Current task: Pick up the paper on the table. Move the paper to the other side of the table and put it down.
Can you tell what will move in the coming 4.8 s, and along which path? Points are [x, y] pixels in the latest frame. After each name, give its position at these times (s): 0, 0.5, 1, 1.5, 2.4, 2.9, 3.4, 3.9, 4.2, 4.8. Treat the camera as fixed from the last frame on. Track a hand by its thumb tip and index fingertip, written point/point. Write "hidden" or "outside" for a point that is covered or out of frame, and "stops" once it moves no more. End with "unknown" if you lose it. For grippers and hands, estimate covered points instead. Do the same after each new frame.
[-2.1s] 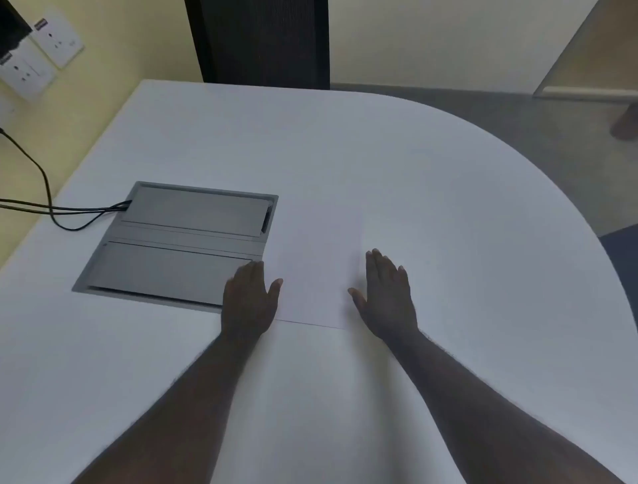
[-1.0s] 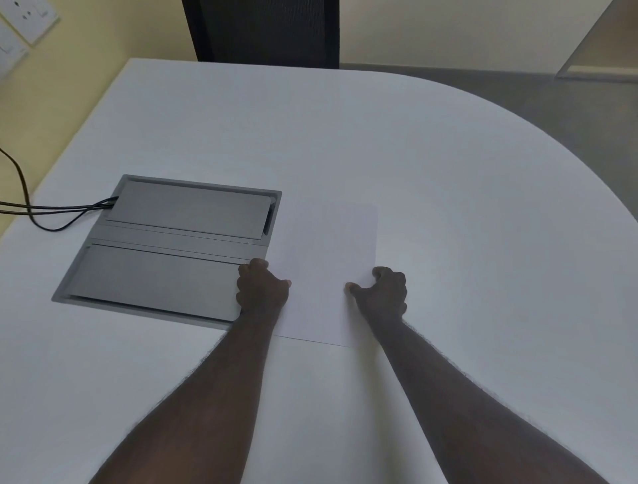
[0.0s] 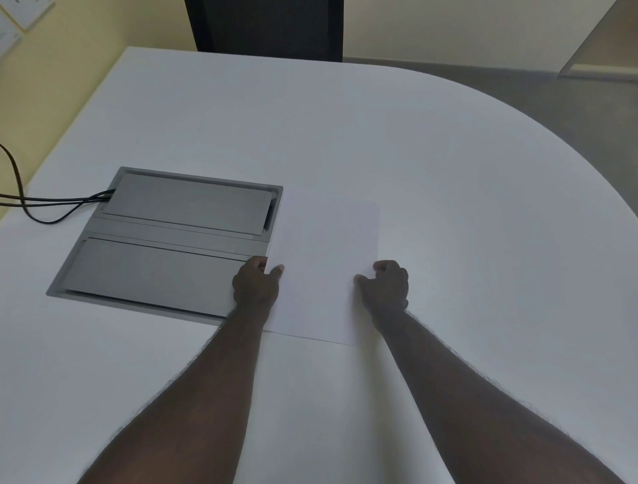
white sheet of paper: [322, 266] [323, 265] [326, 261] [327, 259] [305, 339] outside hidden hidden hidden hidden
left hand: [278, 267]/[270, 266] [268, 262]/[271, 262] [269, 263]/[272, 261] [265, 261]/[271, 266] [178, 348]/[190, 353] outside unknown
right hand: [361, 277]/[374, 267] [374, 266]/[384, 262] [376, 261]/[378, 262] [388, 258]/[386, 266] [450, 338]/[428, 338] outside unknown

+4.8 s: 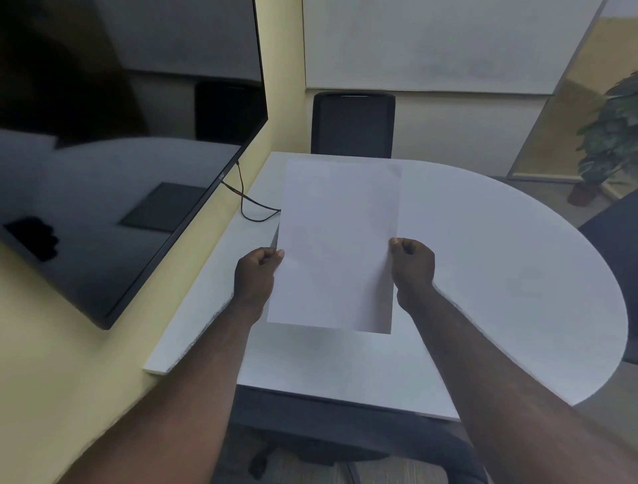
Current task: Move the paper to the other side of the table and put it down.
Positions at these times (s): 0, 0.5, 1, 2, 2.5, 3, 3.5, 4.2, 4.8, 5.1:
white sheet of paper: [337, 245] [331, 246] [326, 270] [319, 314] [318, 318] [318, 318] [307, 297] stops
left hand: [280, 251]/[283, 255] [282, 250]/[284, 252] [286, 271]/[287, 274] [287, 312]/[283, 318] [286, 317]/[278, 319] [285, 317]/[277, 320] [290, 293]/[283, 298] [345, 262]/[338, 267] [473, 276]/[458, 264] [498, 274]/[483, 260]
right hand: [394, 241]/[388, 248] [381, 242]/[376, 247] [369, 270]/[366, 279] [359, 312]/[356, 315] [358, 316]/[357, 317] [357, 315]/[357, 317] [375, 293]/[375, 298] [444, 281]/[442, 291] [606, 306]/[606, 306] outside

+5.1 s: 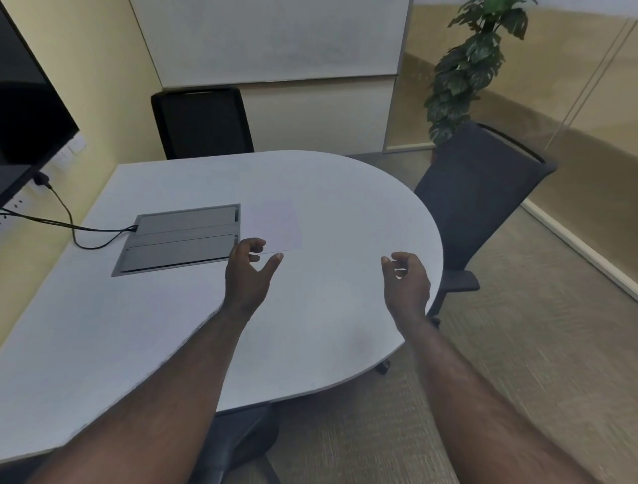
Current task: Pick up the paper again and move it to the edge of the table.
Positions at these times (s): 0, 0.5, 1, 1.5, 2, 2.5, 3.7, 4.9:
left hand: [278, 254]/[265, 244] [273, 239]/[260, 233] [270, 214]/[260, 211] [264, 209]/[253, 206] [256, 210]/[242, 211] [256, 219]/[240, 224] [260, 236]/[242, 231] [243, 223]/[245, 228]
right hand: [388, 257]/[391, 256] [364, 234]/[368, 232] [346, 203]/[349, 203] [330, 191]/[334, 191] [309, 205]/[314, 204] [294, 219]/[303, 215] [288, 224]/[300, 225] [300, 217]/[297, 216]

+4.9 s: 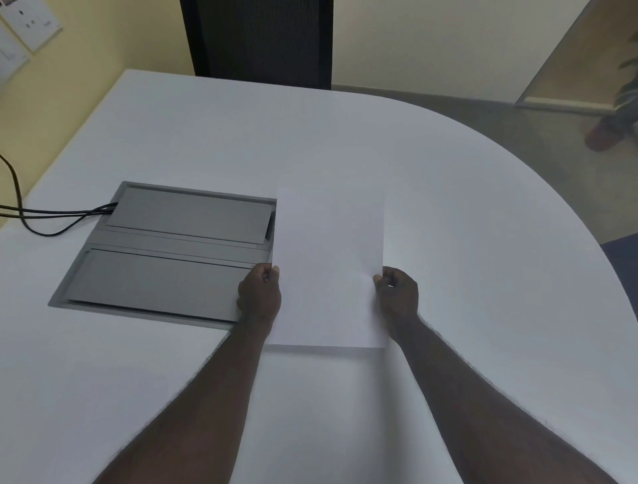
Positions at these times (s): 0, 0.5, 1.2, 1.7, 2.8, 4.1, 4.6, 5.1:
white sheet of paper: [328, 263] [337, 273] [423, 341] outside hidden outside outside outside
left hand: [271, 267]/[274, 272] [269, 281]/[276, 287] [308, 366]/[318, 371] outside unknown
right hand: [379, 278]/[373, 273] [404, 279]/[405, 293] [534, 349]/[526, 354] outside unknown

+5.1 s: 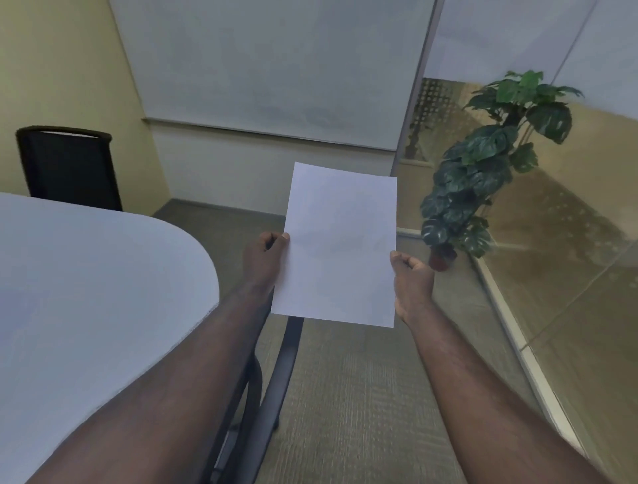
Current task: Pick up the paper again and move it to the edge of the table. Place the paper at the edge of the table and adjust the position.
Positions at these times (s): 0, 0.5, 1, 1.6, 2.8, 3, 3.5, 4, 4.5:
white sheet of paper: [340, 245] [267, 216] [201, 229] [118, 269] [92, 352] [99, 358] [111, 365] stops
left hand: [284, 235]/[288, 247] [210, 223]/[218, 233] [149, 254]/[160, 259] [58, 303]/[69, 308] [44, 392]/[55, 395] [53, 400]/[64, 403] [70, 406]/[78, 412] [77, 408]/[78, 417] [71, 388]/[57, 407]
right hand: [391, 254]/[390, 255] [310, 215]/[309, 218] [243, 213]/[242, 217] [159, 242]/[158, 245] [124, 317]/[124, 320] [129, 323]/[128, 325] [139, 329]/[145, 334] [142, 331]/[149, 329] [132, 308]/[145, 310]

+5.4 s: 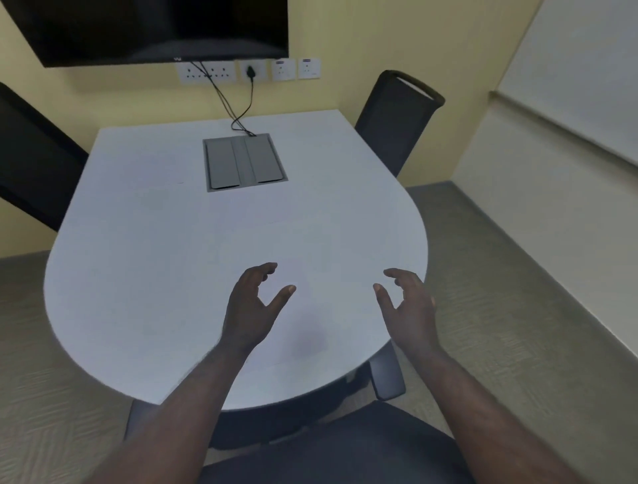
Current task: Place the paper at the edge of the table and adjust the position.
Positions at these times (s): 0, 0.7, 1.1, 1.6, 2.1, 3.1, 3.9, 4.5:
left hand: [291, 286]/[278, 266] [485, 276]/[469, 256] [596, 254]/[567, 226] [565, 204]/[529, 179] [509, 163]/[488, 148] [434, 137]/[419, 131] [385, 126]/[375, 124] [354, 144]/[342, 147]
right hand: [378, 286]/[383, 274] [569, 294]/[572, 280] outside outside [582, 177]/[586, 167] [470, 125]/[471, 110] [402, 112]/[394, 102] [358, 124]/[348, 117]

